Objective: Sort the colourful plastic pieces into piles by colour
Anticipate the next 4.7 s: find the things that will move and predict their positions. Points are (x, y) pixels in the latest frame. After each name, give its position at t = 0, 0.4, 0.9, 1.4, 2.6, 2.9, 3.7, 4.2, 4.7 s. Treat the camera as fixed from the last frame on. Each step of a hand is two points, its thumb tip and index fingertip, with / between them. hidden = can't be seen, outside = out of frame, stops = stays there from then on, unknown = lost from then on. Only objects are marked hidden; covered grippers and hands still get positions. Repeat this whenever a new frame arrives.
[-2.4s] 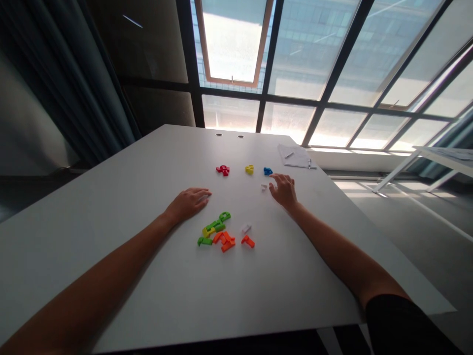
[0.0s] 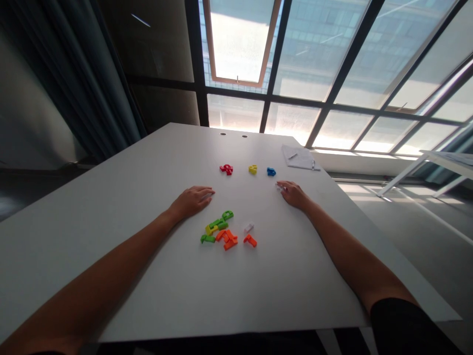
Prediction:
white plastic piece: (248, 228) (248, 228) (248, 228) (253, 215) hidden hidden hidden hidden hidden
orange plastic piece: (250, 240) (250, 240) (250, 240) (250, 240) (250, 240) (250, 240) (250, 240) (253, 209) (252, 205)
right hand: (283, 192)/(275, 184) (283, 192)/(276, 182) (275, 192)/(268, 190) (256, 215)/(251, 215) (275, 191)/(273, 183) (274, 191)/(273, 185) (258, 211)/(256, 211) (255, 210)/(248, 206) (253, 208)/(249, 206)

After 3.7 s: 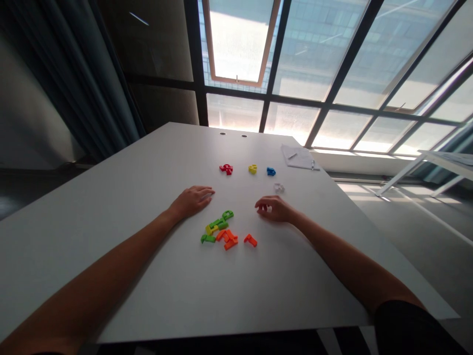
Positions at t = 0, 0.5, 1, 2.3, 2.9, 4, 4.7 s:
orange plastic piece: (251, 240) (253, 209) (252, 205) (249, 186) stops
green plastic piece: (228, 214) (228, 214) (228, 214) (228, 214) (227, 215) (240, 201) (225, 188)
right hand: (258, 210)/(256, 210) (255, 210)/(248, 205) (253, 208)/(249, 205) (250, 199)/(246, 185) (231, 218)/(223, 215) (240, 206)/(239, 200) (230, 188)/(226, 188)

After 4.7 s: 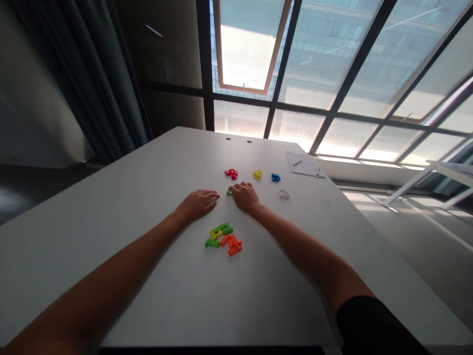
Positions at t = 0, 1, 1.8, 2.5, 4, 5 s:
green plastic piece: (228, 231) (231, 218) (234, 187) stops
green plastic piece: (221, 228) (221, 228) (221, 228) (221, 228) (223, 202) (224, 203)
right hand: (235, 193)/(231, 193) (232, 222)/(229, 217) (239, 186)/(236, 180) (233, 192)/(231, 185) (235, 216)/(232, 218) (235, 216)/(232, 218)

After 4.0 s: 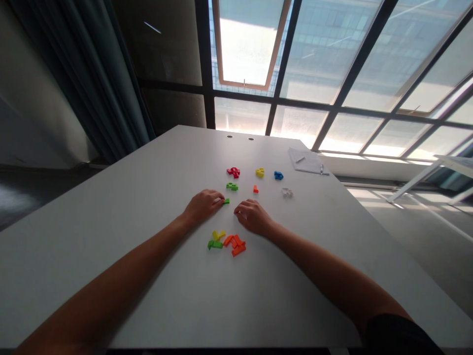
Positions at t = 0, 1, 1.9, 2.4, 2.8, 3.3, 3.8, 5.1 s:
green plastic piece: (225, 201) (227, 201) (226, 187) stops
yellow plastic piece: (218, 236) (218, 236) (218, 236) (218, 236) (218, 236) (218, 236) (225, 223) (262, 178)
left hand: (224, 201)/(224, 202) (223, 200)/(227, 201) (224, 188)/(226, 185) (225, 188)/(225, 182) (224, 190)/(227, 183) (218, 203)/(220, 202) stops
right hand: (238, 214)/(234, 216) (238, 215)/(234, 217) (238, 215)/(234, 216) (238, 215)/(234, 216) (239, 215)/(234, 216) (236, 218)/(230, 221) (238, 218)/(226, 224) (266, 180)/(263, 178)

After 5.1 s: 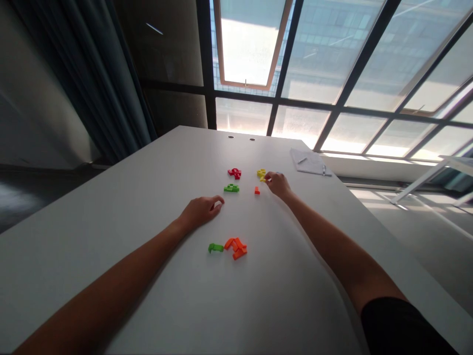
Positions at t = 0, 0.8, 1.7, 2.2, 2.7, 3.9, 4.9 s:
orange plastic piece: (239, 253) (239, 253) (251, 230) (254, 224) (253, 235) (262, 184) (263, 192)
orange plastic piece: (239, 246) (239, 246) (249, 224) (248, 219) stops
right hand: (267, 181)/(265, 179) (267, 178)/(264, 176) (252, 232)/(246, 228) (259, 225)/(248, 213) (259, 235)/(254, 236) (264, 189)/(260, 189) (263, 195)/(262, 191)

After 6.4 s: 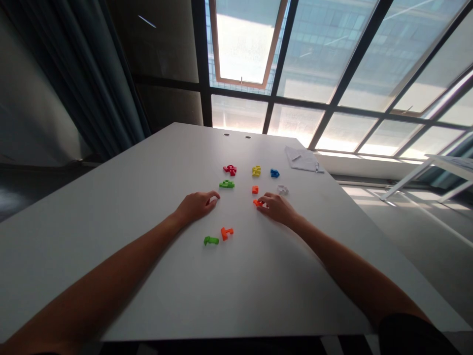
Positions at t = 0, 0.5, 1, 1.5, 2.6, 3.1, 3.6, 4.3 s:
orange plastic piece: (259, 203) (249, 207) (249, 194) (251, 190) stops
orange plastic piece: (226, 233) (226, 233) (226, 233) (226, 233) (226, 233) (236, 221) (264, 180) (260, 186)
right hand: (258, 206)/(258, 205) (253, 209)/(249, 207) (249, 207)/(246, 195) (250, 201)/(248, 191) (250, 202)/(245, 200) (241, 222)/(237, 224) (265, 184)/(264, 184) (264, 189)/(261, 188)

